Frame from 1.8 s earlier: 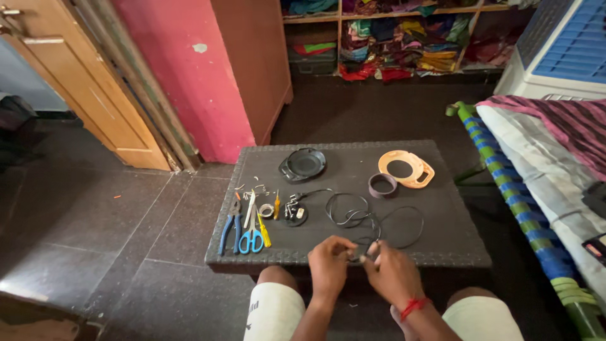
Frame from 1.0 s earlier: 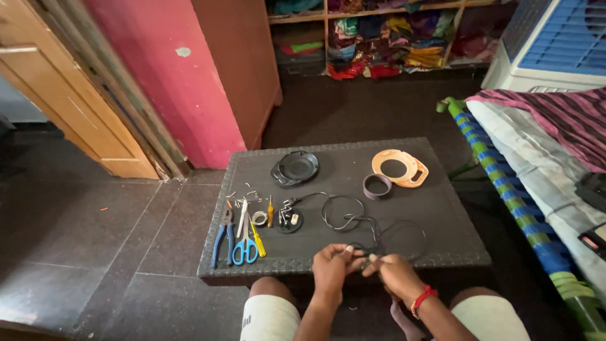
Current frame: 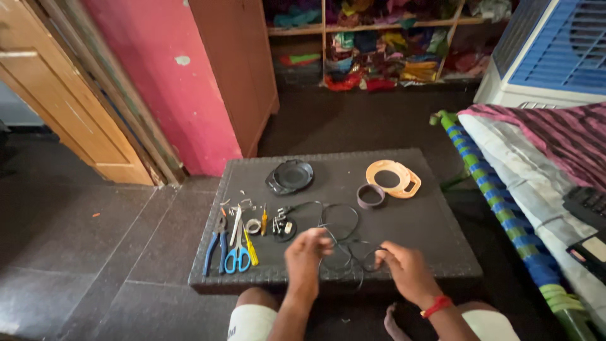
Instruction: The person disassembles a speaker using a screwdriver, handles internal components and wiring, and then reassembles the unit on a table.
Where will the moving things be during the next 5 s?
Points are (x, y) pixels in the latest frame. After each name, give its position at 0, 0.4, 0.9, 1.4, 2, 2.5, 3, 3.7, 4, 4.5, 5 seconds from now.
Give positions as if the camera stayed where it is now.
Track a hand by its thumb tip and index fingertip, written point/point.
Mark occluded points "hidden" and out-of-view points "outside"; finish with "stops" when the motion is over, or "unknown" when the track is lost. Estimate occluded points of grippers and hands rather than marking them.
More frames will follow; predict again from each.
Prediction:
black power cord: (347, 244) (370, 243) (363, 236) (361, 244) (365, 241) (362, 245) (358, 229) (359, 226) (359, 238) (357, 248) (353, 232)
left hand: (314, 231)/(324, 230) (329, 239)/(335, 238) (344, 286)/(344, 280) (356, 307)/(352, 305) (385, 316)/(377, 315) (415, 335)/(397, 329) (383, 276)/(382, 239) (367, 228)/(367, 234) (361, 226)/(361, 231) (362, 227)/(364, 246) (296, 200)/(302, 218)
right hand: (380, 249)/(382, 259) (442, 226)/(432, 232) (404, 235)/(395, 244) (400, 235)/(393, 245) (402, 234)/(394, 245) (403, 238)/(394, 243) (389, 244)/(384, 240) (383, 229)/(381, 234) (376, 231)/(374, 237) (366, 241)/(361, 245) (423, 227)/(422, 218)

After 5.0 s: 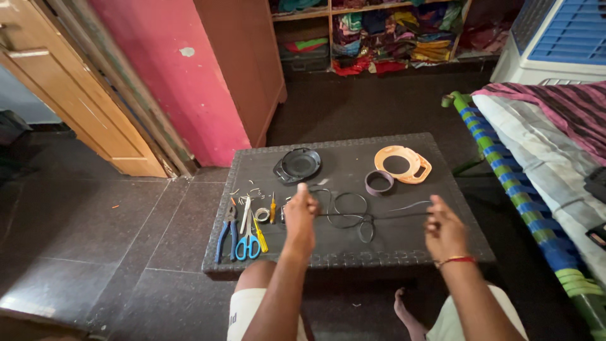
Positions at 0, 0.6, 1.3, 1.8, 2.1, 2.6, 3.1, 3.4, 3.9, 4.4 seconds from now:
black power cord: (362, 216) (351, 222) (354, 227) (357, 220) (361, 222) (365, 216) (363, 213) (358, 220) (362, 217) (356, 220)
left hand: (303, 185)/(309, 203) (273, 194)/(282, 207) (343, 212)/(354, 228) (346, 210)/(359, 221) (351, 216)/(363, 236) (366, 223)/(365, 238) (350, 202)/(360, 218) (317, 194)/(331, 204) (363, 230)/(376, 238) (325, 202)/(345, 197)
right hand: (435, 209)/(434, 200) (412, 235)/(425, 208) (367, 217)/(361, 201) (372, 214)/(363, 211) (367, 228)/(358, 223) (375, 220)/(364, 219) (360, 230)/(349, 238) (366, 237)/(368, 252) (374, 226)/(373, 220) (354, 241)/(350, 234)

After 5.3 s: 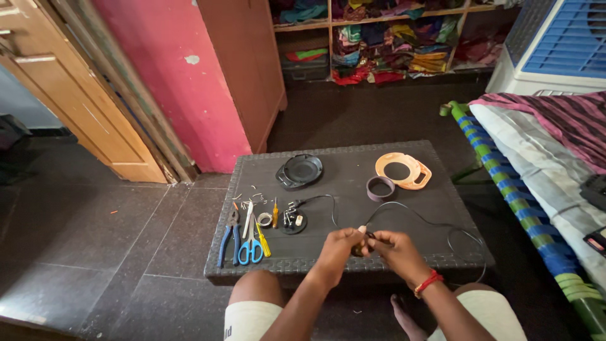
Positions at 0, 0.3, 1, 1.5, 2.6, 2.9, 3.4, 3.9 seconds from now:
black power cord: (367, 225) (366, 222) (369, 220) (368, 222) (360, 219) (386, 224) (387, 238) (396, 239)
left hand: (362, 232)/(368, 242) (355, 221)/(362, 228) (370, 231)/(375, 237) (375, 232)/(376, 251) (331, 195)/(342, 204) (373, 220)/(393, 238) (381, 237)/(396, 235) (369, 234)/(390, 230)
right hand: (370, 241)/(366, 247) (366, 234)/(360, 235) (368, 242)/(365, 249) (375, 235)/(377, 252) (378, 245)/(380, 243) (411, 226)/(431, 227) (405, 268)/(390, 244) (422, 277)/(412, 278)

